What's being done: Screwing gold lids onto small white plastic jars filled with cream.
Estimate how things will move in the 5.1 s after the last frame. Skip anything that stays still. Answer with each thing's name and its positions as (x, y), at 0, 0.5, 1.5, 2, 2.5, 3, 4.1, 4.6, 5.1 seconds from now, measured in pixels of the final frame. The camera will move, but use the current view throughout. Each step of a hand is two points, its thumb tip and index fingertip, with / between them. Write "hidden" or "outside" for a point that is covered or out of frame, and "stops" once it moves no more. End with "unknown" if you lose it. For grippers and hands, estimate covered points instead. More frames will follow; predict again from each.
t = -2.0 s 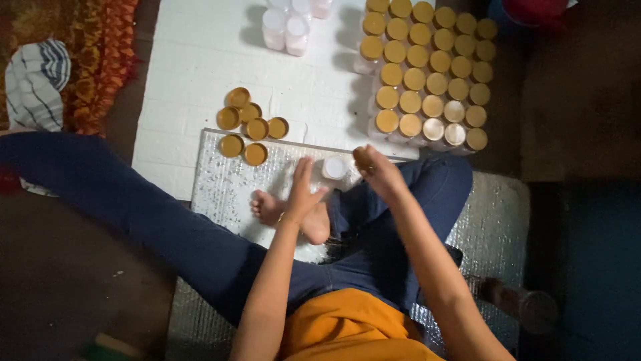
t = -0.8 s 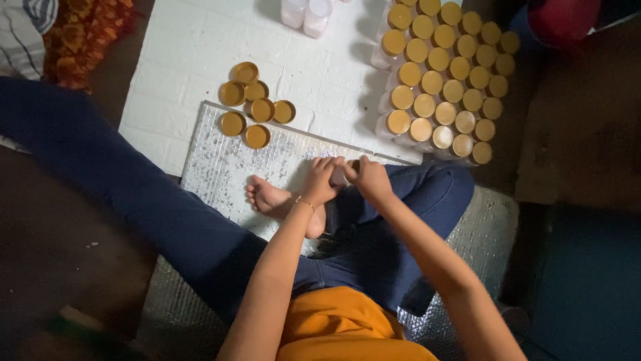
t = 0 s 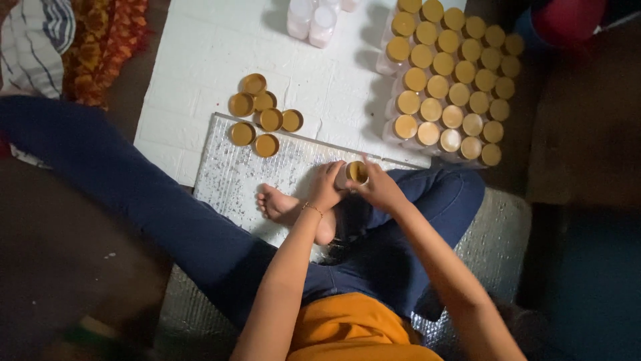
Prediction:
small white plastic jar: (346, 178) (338, 182) (340, 181) (341, 180) (335, 175) (351, 100) (385, 84) stops
gold lid: (357, 172) hidden hidden (358, 172) (344, 167) (359, 92) (393, 74) stops
small white plastic jar: (322, 26) (322, 26) (322, 26) (322, 26) (322, 26) (322, 26) (322, 26) (314, 22) (332, 60)
left hand: (347, 193)/(345, 165) (344, 184)/(337, 170) (347, 177)/(339, 169) (344, 187)/(324, 162) (336, 164)/(315, 160) (346, 94)/(333, 90) (366, 76)/(343, 70) (324, 41)/(314, 7) (334, 70)/(326, 42)
right hand: (347, 185)/(364, 155) (336, 172)/(348, 168) (340, 169)/(353, 167) (349, 168)/(359, 160) (429, 212)/(443, 205) (430, 208)/(438, 204) stops

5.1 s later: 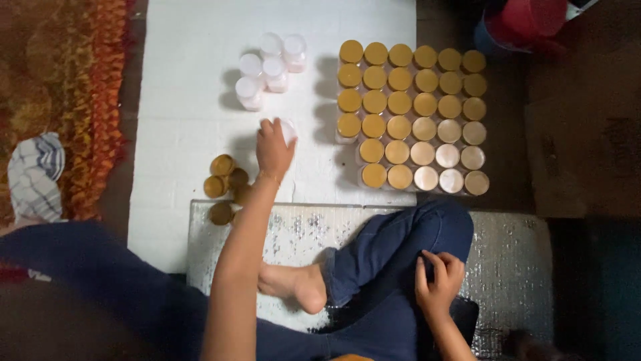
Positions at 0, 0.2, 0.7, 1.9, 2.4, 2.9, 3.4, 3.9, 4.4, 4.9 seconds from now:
small white plastic jar: (285, 133) (303, 193) (316, 241) stops
gold lid: (261, 198) (261, 198) (261, 198) hidden hidden hidden (348, 203) (323, 235) stops
gold lid: (240, 203) (240, 203) (240, 203) (257, 204) (269, 205) (281, 206) (293, 207) stops
gold lid: (222, 165) (222, 165) (222, 165) (222, 165) (236, 177) (254, 171) stops
gold lid: (215, 187) (215, 187) (215, 187) hidden hidden (241, 200) stops
left hand: (292, 140)/(276, 119) (310, 199)/(302, 177) (280, 255)/(257, 240) (248, 260)/(208, 250) (260, 255)/(217, 245) (251, 253)/(214, 245) (253, 238)/(230, 228) (327, 253)/(309, 227) (323, 251)/(316, 224) (324, 243)/(320, 225)
right hand: (420, 261)/(425, 254) (421, 264)/(426, 257) (411, 266)/(418, 259) (271, 211)/(275, 201) (240, 195)/(232, 183) (238, 214)/(229, 177) (337, 213)/(342, 193) (321, 241)/(321, 221) (317, 255)/(319, 226) (306, 250)/(334, 238)

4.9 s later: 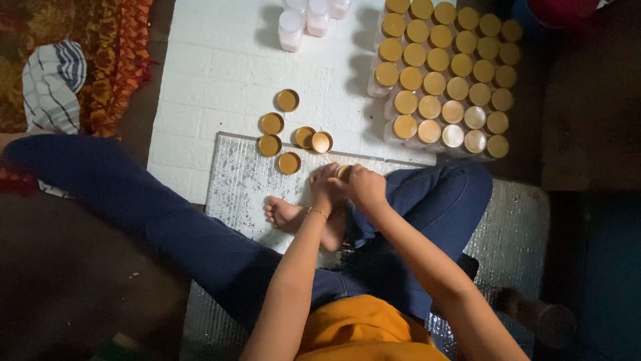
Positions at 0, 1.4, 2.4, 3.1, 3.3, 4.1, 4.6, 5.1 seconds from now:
gold lid: (344, 172) hidden hidden hidden hidden hidden (357, 174) (360, 172)
left hand: (342, 185)/(340, 167) (348, 195)/(342, 169) (355, 174)/(355, 167) (356, 177)/(342, 165) (358, 185)/(352, 186) (340, 177)/(352, 168) (356, 187)/(347, 167) (352, 188)/(347, 167)
right hand: (331, 183)/(359, 176) (345, 194)/(347, 168) (348, 171)/(364, 168) (339, 182)/(352, 161) (343, 180)/(358, 173) (352, 169)/(362, 174) (346, 183)/(363, 166) (352, 168)/(366, 170)

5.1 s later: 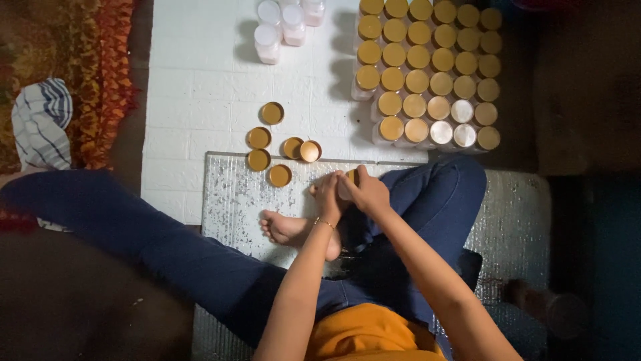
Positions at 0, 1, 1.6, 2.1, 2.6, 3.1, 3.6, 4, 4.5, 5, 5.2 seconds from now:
gold lid: (352, 178) hidden hidden hidden hidden hidden hidden hidden hidden hidden (335, 181)
left hand: (347, 193)/(340, 173) (347, 191)/(340, 177) (343, 188)/(336, 175) (340, 189)/(329, 177) (339, 199)/(337, 187) (348, 199)/(333, 183) (340, 191)/(337, 183) (332, 178)/(332, 177) (344, 196)/(340, 183) (339, 183)/(331, 182) (339, 184)/(331, 179)
right hand: (342, 175)/(358, 175) (337, 180)/(342, 172) (322, 200)/(330, 171) (334, 176)/(348, 178) (328, 190)/(340, 178) (324, 182)/(340, 177) (323, 194)/(334, 176) (325, 178)/(339, 174) (329, 195)/(339, 174) (329, 178)/(343, 178) (322, 185)/(341, 180)

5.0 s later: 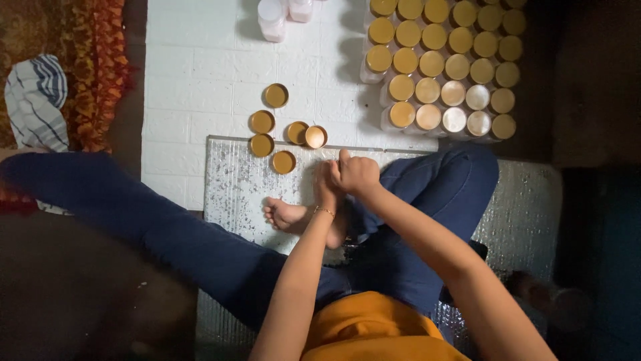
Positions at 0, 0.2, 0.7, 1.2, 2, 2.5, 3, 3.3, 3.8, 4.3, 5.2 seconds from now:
small white plastic jar: hidden hidden hidden hidden hidden (340, 178) (341, 176) (341, 174) (342, 172) (356, 121) (366, 95)
gold lid: hidden (339, 168) hidden hidden hidden (352, 169) (351, 170) (351, 170) (350, 170) (361, 117) (371, 87)
left hand: (343, 169)/(335, 168) (343, 170)/(334, 165) (347, 181)/(339, 169) (343, 166)/(335, 169) (344, 170)/(343, 171) (349, 190)/(334, 162) (337, 166)/(335, 162) (346, 170)/(337, 161) (338, 174)/(335, 159) (341, 182)/(320, 157) (335, 175)/(324, 161)
right hand: (333, 164)/(348, 164) (327, 170)/(346, 166) (330, 181)/(341, 162) (330, 165)/(348, 164) (333, 167)/(346, 162) (340, 164)/(360, 172) (331, 168)/(345, 160) (336, 156)/(347, 156) (348, 156)/(348, 175) (354, 130)/(368, 108) (360, 72)/(361, 69)

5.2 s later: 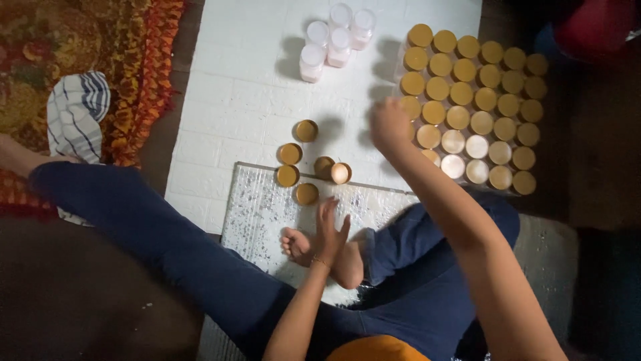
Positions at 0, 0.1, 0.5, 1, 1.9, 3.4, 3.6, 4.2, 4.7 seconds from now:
small white plastic jar: (311, 62) (311, 62) (310, 68) (331, 108) (348, 214) stops
gold lid: (340, 173) (340, 173) (340, 173) (340, 173) (334, 173) (354, 210) stops
left hand: (350, 214)/(340, 200) (348, 216)/(341, 200) (350, 224)/(344, 209) (345, 215)/(340, 204) (359, 227)/(345, 194) (356, 226)/(347, 195) (355, 224)/(349, 195) (364, 221)/(349, 198) (356, 227)/(352, 207)
right hand: (381, 119)/(381, 116) (352, 109)/(356, 94) (307, 83)/(303, 49) (326, 119)/(329, 99) (334, 183)/(341, 170) (350, 225)/(352, 199) (352, 224)/(347, 200) (357, 224)/(350, 222) (357, 208)/(377, 219)

